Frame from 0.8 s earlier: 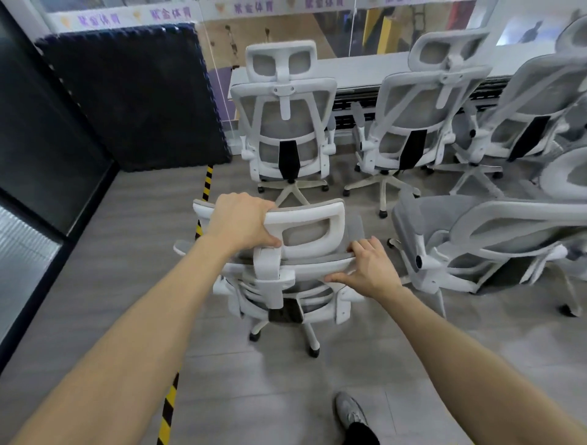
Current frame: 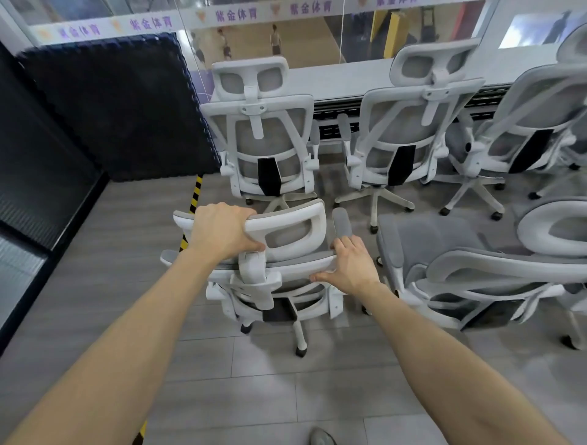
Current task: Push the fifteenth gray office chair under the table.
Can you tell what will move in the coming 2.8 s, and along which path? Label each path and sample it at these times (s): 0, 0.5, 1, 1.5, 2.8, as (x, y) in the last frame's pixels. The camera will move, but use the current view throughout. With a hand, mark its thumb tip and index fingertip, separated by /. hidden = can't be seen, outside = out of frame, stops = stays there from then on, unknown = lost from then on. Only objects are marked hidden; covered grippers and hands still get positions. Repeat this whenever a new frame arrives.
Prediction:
gray mesh office chair with white frame: (266, 273) (262, 289) (273, 281) (283, 283) (292, 280)
gray mesh office chair with white frame: (486, 278) (486, 278) (486, 278) (486, 278) (518, 277)
left hand: (269, 244)/(250, 229) (266, 258)/(249, 237) (273, 250)/(256, 231) (303, 251)/(283, 211) (369, 264)/(363, 248)
right hand: (309, 276)/(334, 253) (308, 290)/(335, 263) (314, 283)/(339, 258) (349, 277)/(355, 255) (480, 269)/(485, 265)

